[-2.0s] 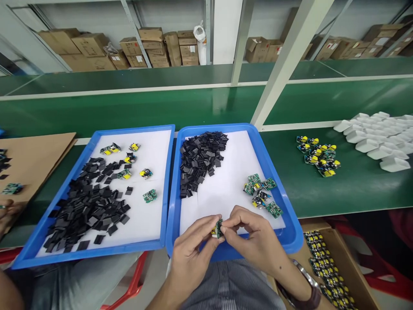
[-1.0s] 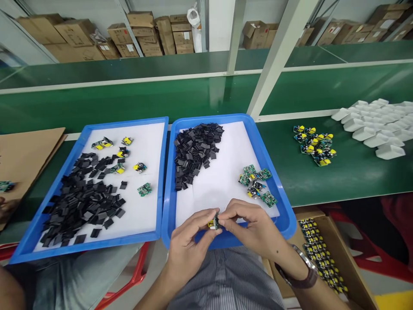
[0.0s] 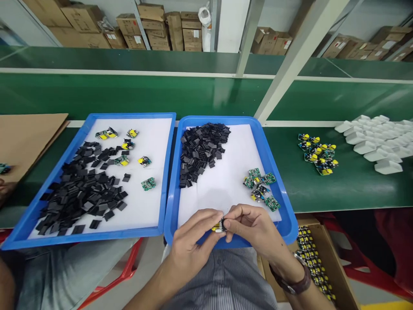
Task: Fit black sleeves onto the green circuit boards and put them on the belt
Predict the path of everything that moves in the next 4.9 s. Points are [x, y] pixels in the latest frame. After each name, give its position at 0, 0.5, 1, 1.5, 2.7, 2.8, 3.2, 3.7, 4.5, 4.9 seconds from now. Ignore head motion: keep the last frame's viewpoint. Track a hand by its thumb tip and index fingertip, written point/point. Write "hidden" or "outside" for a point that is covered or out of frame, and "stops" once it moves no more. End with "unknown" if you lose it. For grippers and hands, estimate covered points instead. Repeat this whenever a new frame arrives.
green circuit board: [219, 226] [214, 219] [226, 209] [321, 162] [301, 170] stops
green circuit board: [272, 203] [272, 203] [272, 203] [272, 203] [203, 219] [199, 218] [199, 229] [196, 228] [221, 215] [220, 217]
black sleeve: [223, 224] [217, 215] [231, 209] hidden hidden hidden hidden hidden hidden hidden
black sleeve: hidden hidden hidden hidden hidden [189, 185] [197, 191] [218, 215] [229, 216] [227, 217]
left hand: [219, 232]/[227, 216] [213, 223]/[215, 207] [219, 225]/[217, 204] [249, 223]/[257, 210] [211, 224]/[219, 221] [209, 224]/[218, 220] [213, 224]/[212, 210] [212, 219]/[218, 224] [217, 223]/[219, 202] [219, 226]/[215, 204]
right hand: [223, 222]/[225, 224] [222, 229]/[217, 218] [234, 214]/[234, 208] [317, 161]/[318, 161] [199, 192]/[194, 189] [191, 188]/[187, 186] [200, 191]/[195, 193] [221, 216]/[219, 216] [234, 217]/[231, 214] [233, 222]/[229, 223]

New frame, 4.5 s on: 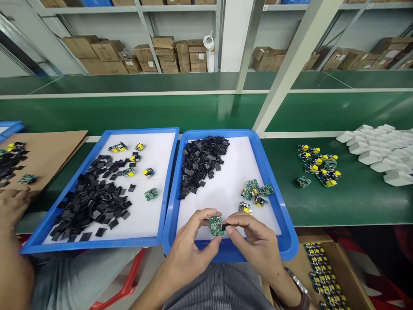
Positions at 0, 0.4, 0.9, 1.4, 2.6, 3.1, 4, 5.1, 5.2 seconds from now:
green circuit board: [216, 226] [215, 228] [216, 231] [213, 231] [214, 231] [212, 233] [214, 240] [211, 246] [211, 247]
black sleeve: [225, 227] [222, 229] [220, 232] [217, 232] [218, 230] [216, 232] [220, 238] [217, 249] [217, 250]
left hand: [214, 235]/[217, 213] [215, 238]/[213, 215] [216, 239]/[218, 223] [214, 240]/[219, 226] [214, 241]/[219, 223] [213, 242]/[218, 225] [215, 246]/[221, 231] [214, 260]/[216, 238] [215, 261]/[218, 240]
right hand: [230, 229]/[227, 226] [229, 234]/[223, 234] [227, 235]/[220, 234] [223, 233]/[217, 235] [219, 230]/[221, 233] [219, 232]/[218, 237] [219, 234]/[221, 234] [219, 252]/[218, 234] [220, 254]/[219, 234]

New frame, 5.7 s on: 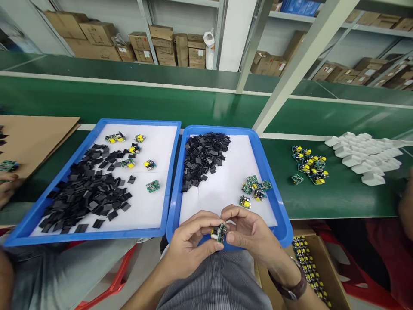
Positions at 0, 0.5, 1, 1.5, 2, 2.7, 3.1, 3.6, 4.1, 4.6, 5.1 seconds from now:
green circuit board: [219, 232] [290, 192] [292, 173] hidden hidden hidden hidden hidden hidden hidden hidden
green circuit board: [245, 202] [245, 202] [241, 196] [242, 195] [239, 200] [204, 207] [211, 207] [215, 214] [217, 218] [219, 219] [219, 221]
black sleeve: hidden hidden hidden hidden hidden [223, 169] [226, 207] [226, 212] [223, 217] stops
left hand: [222, 247]/[225, 226] [245, 223]/[250, 204] [233, 209]/[243, 206] [232, 210]/[242, 202] [244, 220]/[247, 212] [205, 212]/[212, 199] [205, 210]/[209, 196] [217, 223]/[214, 203] [216, 227]/[217, 210] [216, 230]/[220, 214] [217, 230]/[224, 217]
right hand: [227, 239]/[224, 221] [296, 190]/[291, 185] [280, 170]/[288, 156] [286, 149]/[290, 143] [234, 174]/[228, 166] [226, 170]/[218, 167] [229, 209]/[227, 206] [230, 214]/[229, 213] [225, 220]/[225, 216] [225, 225]/[225, 223] [225, 222]/[225, 224]

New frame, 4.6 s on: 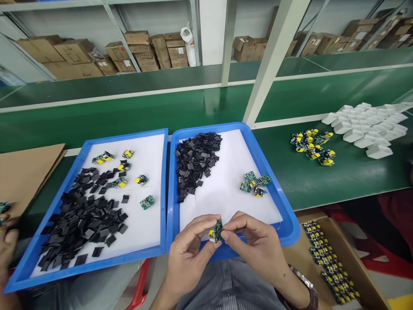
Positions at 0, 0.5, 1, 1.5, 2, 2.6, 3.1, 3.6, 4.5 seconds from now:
green circuit board: [216, 231] [216, 233] [215, 233] [213, 230] [212, 236] [214, 240] [312, 163] [303, 162] hidden
green circuit board: hidden hidden hidden hidden hidden hidden hidden [254, 192] [215, 224]
left hand: [217, 241]/[217, 225] [218, 241]/[221, 227] [216, 239]/[220, 226] [214, 238]/[215, 218] [215, 240]/[216, 222] [216, 237]/[220, 226] [230, 227]/[233, 212] [236, 225]/[238, 207] [213, 230]/[221, 218]
right hand: [224, 235]/[224, 233] [224, 231]/[224, 234] [222, 231]/[222, 235] [223, 241]/[219, 224] [222, 240]/[214, 227] [215, 247]/[218, 237] [310, 161]/[311, 162] [255, 199]/[254, 195] [292, 154]/[306, 140]

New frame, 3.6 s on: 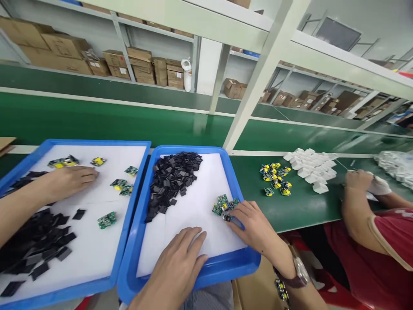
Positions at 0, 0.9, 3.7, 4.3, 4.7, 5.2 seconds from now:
green circuit board: [227, 217] [184, 251] [179, 258] stops
handful of green circuit boards: hidden hidden [101, 173] [127, 169] [218, 156] [271, 175]
left hand: [205, 252]/[209, 232] [180, 258]/[191, 244] [98, 159]/[107, 159] [111, 157]/[118, 144] [216, 148]/[220, 139] [269, 167]/[275, 157]
right hand: [228, 224]/[227, 221] [262, 184]/[273, 173] [94, 185]/[90, 162] [127, 189]/[129, 145] [206, 173]/[229, 141] [255, 180]/[288, 166]

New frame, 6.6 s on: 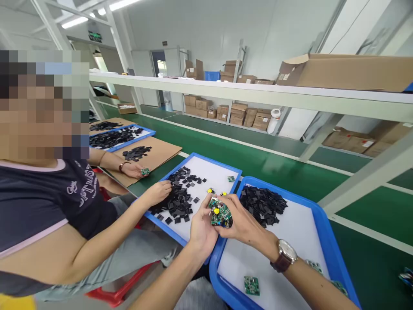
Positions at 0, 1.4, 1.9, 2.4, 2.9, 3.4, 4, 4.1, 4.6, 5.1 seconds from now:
handful of green circuit boards: [220, 213] [242, 231] [248, 229] [249, 227] [249, 229] [253, 230] stops
left hand: [213, 209]/[212, 192] [226, 210]/[236, 209] [234, 211]/[244, 203] [230, 205]/[243, 201] [229, 206]/[243, 205] [249, 220]/[250, 215] [252, 229]/[243, 212] [250, 227]/[242, 211] [250, 234]/[243, 219] [248, 234]/[243, 220]
right hand: [220, 227]/[215, 196] [242, 242]/[246, 208] [254, 239]/[255, 210] [257, 238]/[260, 209] [254, 239]/[262, 210] [248, 268]/[263, 205] [286, 220]/[269, 202] [286, 221]/[271, 202] [276, 230]/[272, 202] [281, 235]/[270, 205]

